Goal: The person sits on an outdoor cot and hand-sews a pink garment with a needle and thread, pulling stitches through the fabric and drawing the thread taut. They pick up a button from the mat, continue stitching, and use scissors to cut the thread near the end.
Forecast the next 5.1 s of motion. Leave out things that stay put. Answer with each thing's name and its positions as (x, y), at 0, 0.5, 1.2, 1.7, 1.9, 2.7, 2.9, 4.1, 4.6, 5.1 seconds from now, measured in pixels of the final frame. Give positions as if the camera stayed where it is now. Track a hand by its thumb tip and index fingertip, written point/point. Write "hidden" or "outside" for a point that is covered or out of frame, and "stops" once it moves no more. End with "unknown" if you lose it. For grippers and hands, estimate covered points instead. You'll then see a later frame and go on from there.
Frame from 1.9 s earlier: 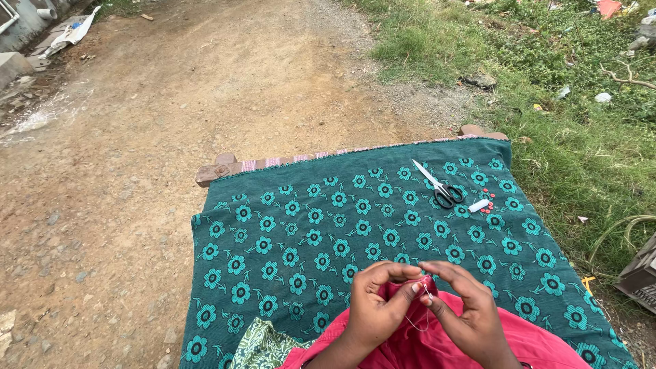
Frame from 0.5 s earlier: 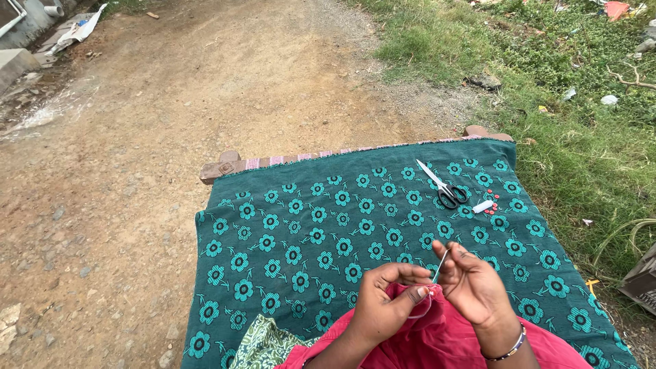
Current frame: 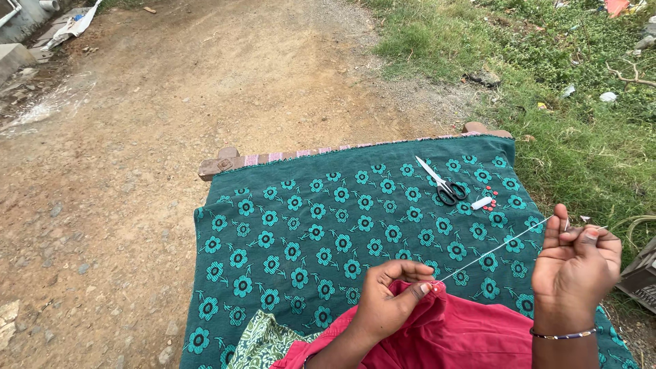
pink garment: (441, 334) (438, 334) (426, 334) (425, 339) (425, 339) (421, 338) (424, 337) (416, 328) stops
sewing needle: (567, 223) (508, 229) (431, 280) (430, 290) (427, 292) (428, 293) (430, 288) (432, 279) (430, 284) (427, 285)
length of white thread: (496, 249) (471, 262) (454, 287) (439, 309) (440, 311) (442, 321) (440, 316) (434, 293) (434, 301) (430, 302)
left hand: (427, 285)/(429, 272) (423, 284)/(425, 269) (410, 282)/(418, 276) (410, 298)/(408, 294) (409, 300)/(408, 298) (408, 300)/(411, 298) (412, 294)/(412, 291) (420, 259)/(424, 250) (422, 278)/(418, 254) (418, 283)/(417, 254)
right hand: (591, 229)/(594, 230) (518, 230)/(523, 228) (440, 283)/(438, 281) (445, 302)/(437, 285) (448, 303)/(437, 287) (446, 302)/(435, 288) (448, 297)/(439, 287) (443, 283)/(440, 275) (441, 290)/(439, 274) (436, 295)/(435, 278)

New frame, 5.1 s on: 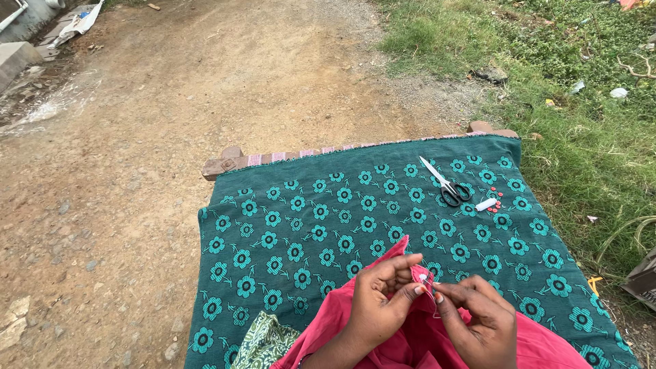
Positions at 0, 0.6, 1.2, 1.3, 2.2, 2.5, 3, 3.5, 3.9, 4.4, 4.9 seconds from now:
sewing needle: (429, 288) (428, 288) (412, 271) (412, 271) (431, 274) (429, 281) (437, 286) (428, 292) (433, 286) (423, 284) (435, 292)
length of white thread: (433, 305) (432, 310) (432, 293) (432, 294) (432, 305) (434, 289) (431, 312) (426, 304) (430, 301) (420, 298) (434, 307)
left hand: (421, 286)/(420, 257) (421, 288)/(419, 270) (404, 272)/(403, 254) (404, 273)/(403, 254) (424, 293)/(432, 273) (416, 278)/(420, 262) (428, 299)/(435, 284) (422, 288)/(427, 274) (420, 289)/(427, 276) (414, 278)/(419, 265) (424, 295)/(430, 280)
right hand: (439, 298)/(438, 281) (434, 300)/(438, 288) (451, 291)/(459, 281) (444, 294)/(453, 282) (441, 270)/(443, 265) (444, 294)/(450, 286) (445, 279)/(445, 268) (431, 314)/(436, 300) (445, 286)/(451, 276) (433, 312)/(433, 296) (445, 294)/(445, 272)

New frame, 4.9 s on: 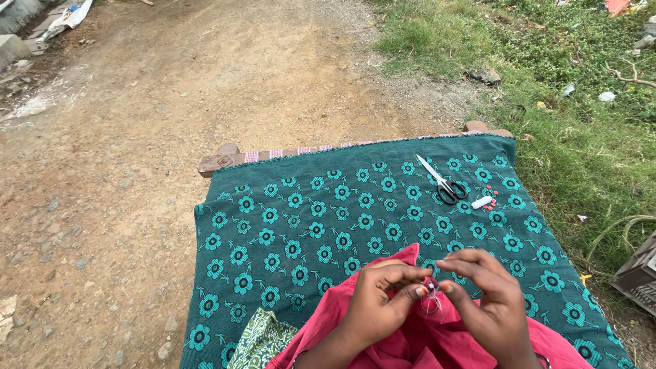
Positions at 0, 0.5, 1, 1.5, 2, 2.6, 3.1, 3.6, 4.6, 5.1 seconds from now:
pink garment: (422, 336) (425, 326) (425, 323) (424, 322) (430, 337) (412, 324) (394, 321) stops
black-handled scissors: (442, 182) (442, 182) (442, 182) (442, 182) (442, 182) (442, 182) (442, 182) (440, 186) (417, 258) (414, 259)
sewing needle: (433, 287) (523, 277) (627, 283) (618, 280) (522, 256) (401, 232) (347, 222) (347, 225) (348, 248) (347, 246)
length of white thread: (432, 302) (470, 273) (511, 268) (504, 269) (476, 291) (406, 263) (385, 245) (368, 250) (367, 249) (365, 246)
left hand: (422, 290)/(427, 276) (408, 271)/(407, 267) (387, 254)/(384, 248) (391, 262)/(382, 256) (426, 326)/(443, 297) (389, 263)/(402, 255) (345, 247)/(353, 242) (349, 250)/(351, 244) (361, 252)/(354, 251) (365, 251)/(355, 246)
right hand: (442, 289)/(442, 268) (581, 273)/(565, 280) outside/(655, 321) (654, 287)/(640, 313) (548, 259)/(545, 250) (413, 268)/(405, 245) (401, 230)/(393, 232) (435, 200)/(449, 195) (404, 262)/(393, 271) (404, 263)/(388, 271)

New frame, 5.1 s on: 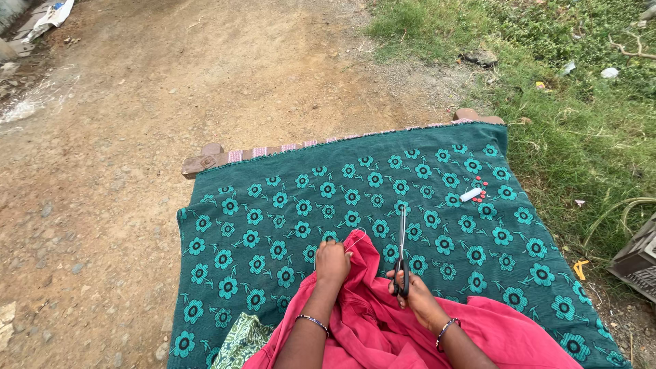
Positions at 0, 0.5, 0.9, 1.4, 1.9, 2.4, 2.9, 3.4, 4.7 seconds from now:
black-handled scissors: (402, 256) (394, 262) (381, 272) (373, 285) (383, 285) (404, 253) (423, 245) stops
sewing needle: (336, 243) (345, 219) (344, 209) (348, 211) (388, 250) (369, 231) (395, 245) (364, 218) (362, 232)
length of white thread: (355, 242) (347, 233) (341, 236) hidden hidden hidden hidden (403, 251) (487, 298)
left hand: (355, 247)/(345, 243) (349, 214)/(346, 217) (344, 210)/(348, 212) (348, 216)/(350, 216) (386, 255)/(384, 255) (368, 235)/(370, 235) (401, 242)/(405, 243) (366, 219)/(373, 213) (361, 234)/(369, 222)
right hand: (393, 259)/(378, 267) (382, 267)/(372, 272) (385, 276)/(363, 290) (366, 313)/(375, 306) (373, 305)/(387, 301) (394, 271)/(403, 272) (383, 278)/(371, 255) (453, 236)/(444, 236) (452, 195)/(449, 190)

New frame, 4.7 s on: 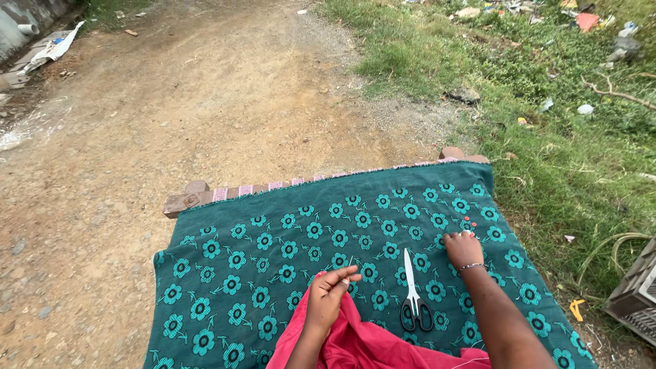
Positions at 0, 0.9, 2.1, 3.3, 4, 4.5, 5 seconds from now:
white thread spool: (467, 233) (412, 282) (382, 303) (388, 322) (403, 347) stops
sewing needle: (351, 274) (362, 312) (382, 318) (383, 307) (402, 303) (357, 298) (370, 317)
left hand: (349, 276)/(358, 263) (361, 318)/(364, 302) (380, 318)/(387, 309) (383, 307)/(384, 297) (399, 303)/(399, 302) (353, 297)/(358, 286) (363, 316)/(368, 310)
right hand: (442, 234)/(439, 229) (412, 280)/(419, 258) (395, 291)/(398, 282) (397, 308)/(401, 294) (415, 315)/(415, 301) outside outside

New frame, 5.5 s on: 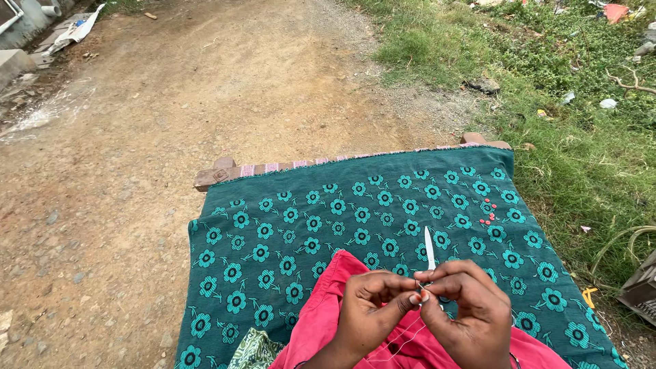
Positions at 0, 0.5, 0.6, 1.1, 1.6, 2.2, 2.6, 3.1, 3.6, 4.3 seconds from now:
sewing needle: (418, 290) (420, 292) (421, 292) (420, 293) (420, 293) (418, 293) (416, 289) (395, 266) (392, 232) (440, 104)
left hand: (414, 297)/(416, 287) (418, 302)/(418, 291) (419, 303)/(419, 293) (420, 302)/(419, 292) (419, 303)/(418, 292) (420, 301)/(418, 292) (412, 292)/(413, 284) (387, 268)/(391, 265) (384, 234)/(386, 231) (417, 113)/(433, 103)
right hand: (426, 292)/(428, 287) (426, 296)/(429, 291) (426, 297)/(429, 291) (424, 300)/(426, 292) (424, 302)/(427, 292) (423, 294)/(422, 283) (434, 287)/(421, 268) (464, 243)/(456, 246) (467, 257)/(465, 252) (427, 260)/(423, 268)

